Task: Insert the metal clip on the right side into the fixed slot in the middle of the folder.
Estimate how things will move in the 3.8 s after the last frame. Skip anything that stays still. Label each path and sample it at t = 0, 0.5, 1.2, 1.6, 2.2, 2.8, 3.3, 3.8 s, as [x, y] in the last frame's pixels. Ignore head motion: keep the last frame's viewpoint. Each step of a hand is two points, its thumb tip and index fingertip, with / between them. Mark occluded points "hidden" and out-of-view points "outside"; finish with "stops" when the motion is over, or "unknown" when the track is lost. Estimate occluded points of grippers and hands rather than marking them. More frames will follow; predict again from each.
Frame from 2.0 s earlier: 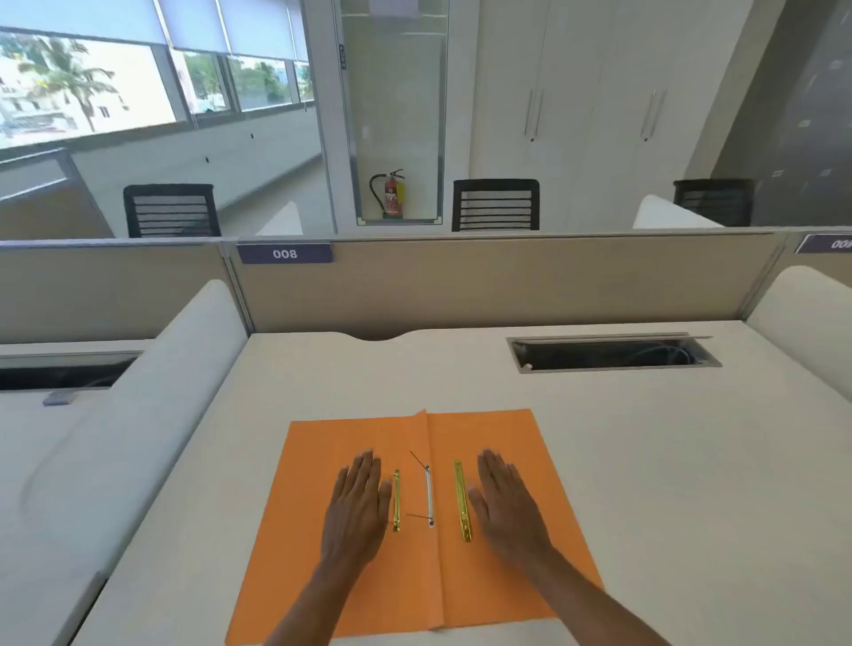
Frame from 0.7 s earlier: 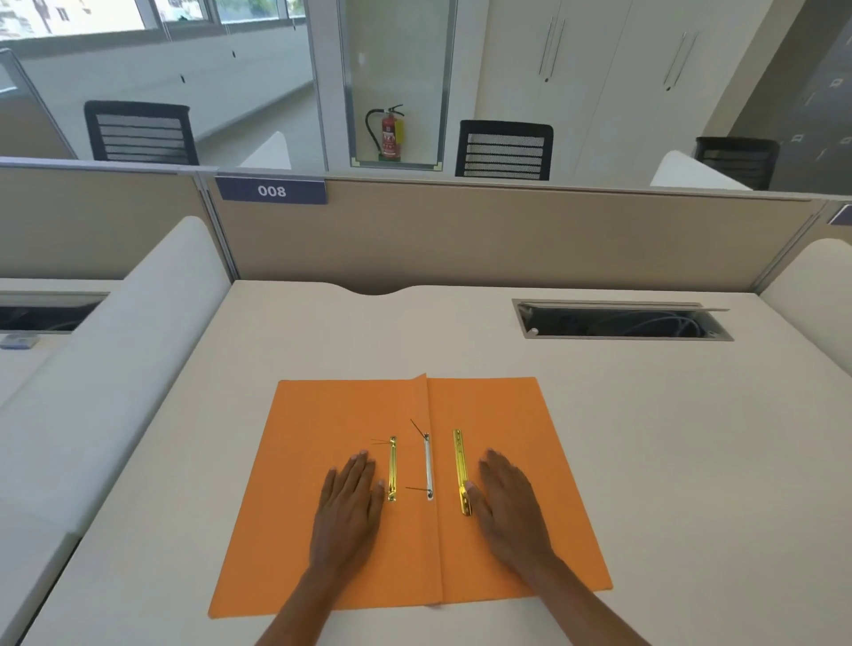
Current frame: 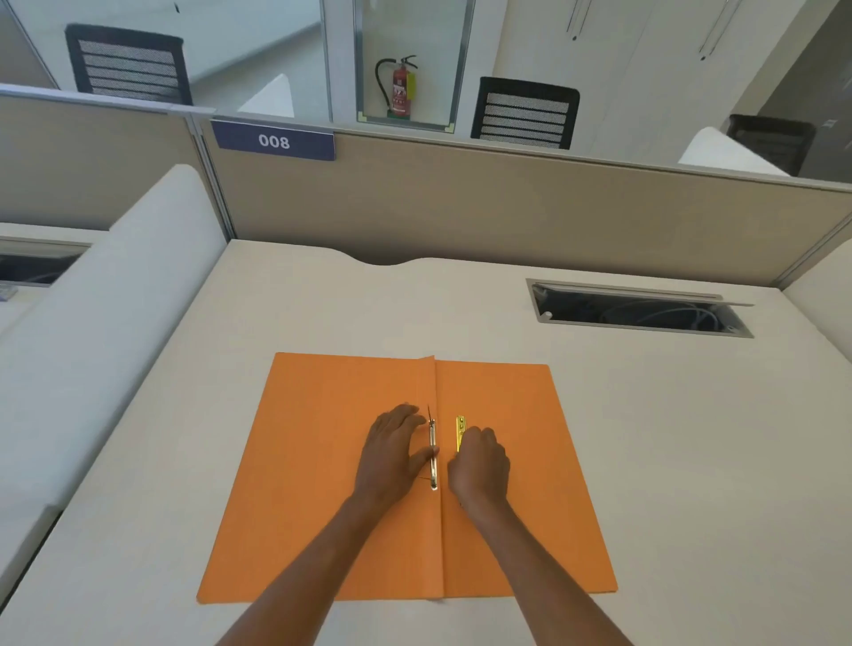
gold metal clip bar: [459, 446] [461, 463] [455, 460] [459, 431] [451, 445] [448, 452] [440, 458] [441, 455]
left hand: [436, 447]/[424, 421] [433, 445]/[428, 416] [433, 446]/[426, 410] [433, 447]/[433, 407] [431, 449]/[433, 415] [432, 449]/[433, 416] [414, 465]/[425, 459] [438, 482]/[440, 483]
right hand: [465, 452]/[464, 446] [466, 456]/[476, 460] [463, 481]/[465, 482] [452, 441]/[450, 442] [448, 446]/[444, 454] [446, 453]/[444, 463] [437, 459]/[438, 471] [436, 455]/[439, 467]

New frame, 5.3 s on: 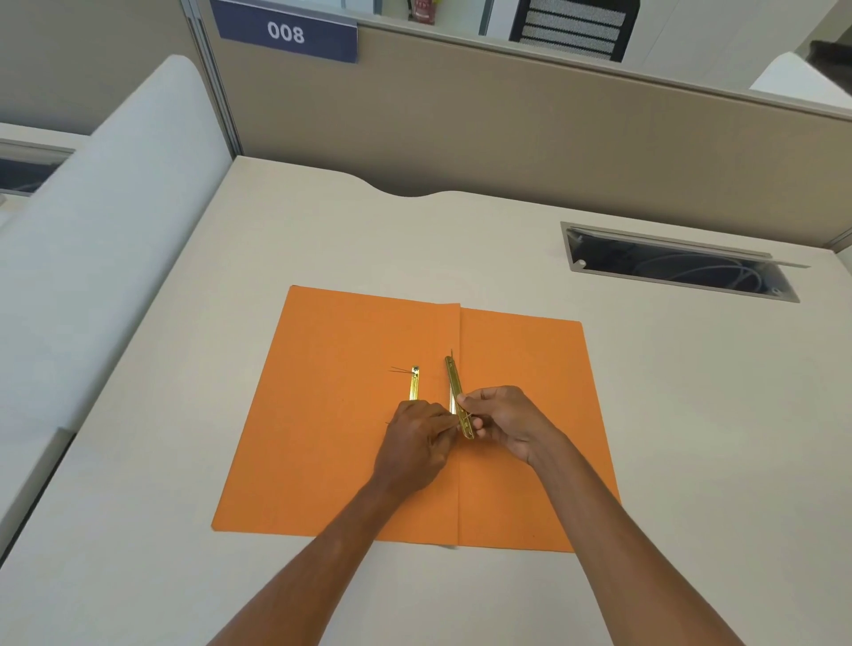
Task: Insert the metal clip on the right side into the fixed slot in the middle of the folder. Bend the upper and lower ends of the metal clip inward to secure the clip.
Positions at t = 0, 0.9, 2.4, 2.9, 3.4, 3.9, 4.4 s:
left hand: [452, 427]/[457, 430] [448, 443]/[449, 409] [449, 447]/[451, 401] [449, 446]/[451, 398] [448, 446]/[451, 398] [458, 431]/[453, 410] [454, 431]/[453, 410]
right hand: [456, 402]/[456, 408] [448, 412]/[467, 416] [461, 448]/[449, 449] [455, 453]/[443, 456] [463, 465]/[456, 469] [455, 369]/[459, 368] [464, 367]/[467, 371]

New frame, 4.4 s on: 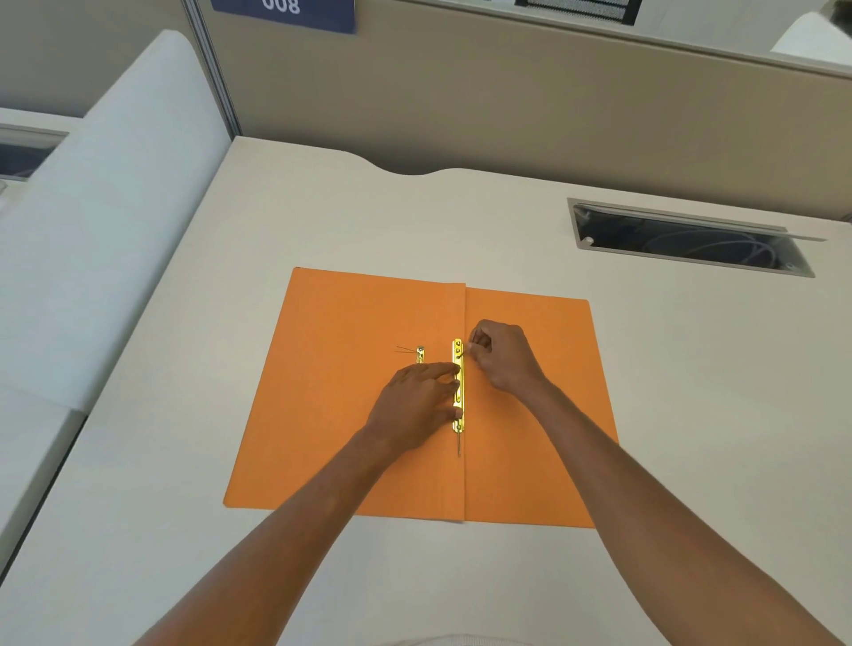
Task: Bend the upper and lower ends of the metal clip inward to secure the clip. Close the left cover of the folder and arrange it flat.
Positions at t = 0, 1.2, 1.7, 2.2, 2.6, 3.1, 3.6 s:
left hand: [460, 409]/[459, 389] [460, 409]/[458, 386] [461, 410]/[458, 388] [462, 410]/[460, 387] [459, 414]/[455, 382] [292, 463]/[217, 445] [264, 451]/[227, 428]
right hand: [469, 346]/[472, 350] [454, 342]/[456, 345] [461, 339]/[470, 324] [536, 377]/[536, 362] [539, 413]/[548, 379] stops

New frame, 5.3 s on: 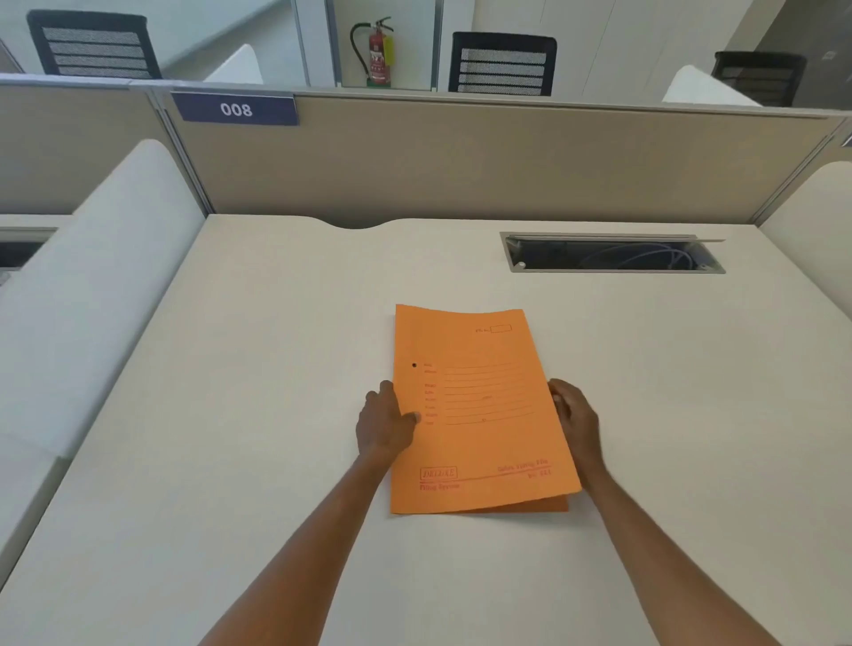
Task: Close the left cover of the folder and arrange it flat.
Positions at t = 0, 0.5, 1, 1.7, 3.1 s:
orange paper folder: [475, 406] [466, 392] [461, 364] [441, 363] [383, 315]
left hand: [417, 412]/[398, 398] [395, 399]/[404, 388] [385, 385]/[388, 372] [365, 369]/[371, 358] [322, 304]/[320, 311]
right hand: [556, 392]/[544, 385] [530, 388]/[527, 389] [540, 366]/[537, 361] [515, 351]/[508, 348] [438, 294]/[440, 301]

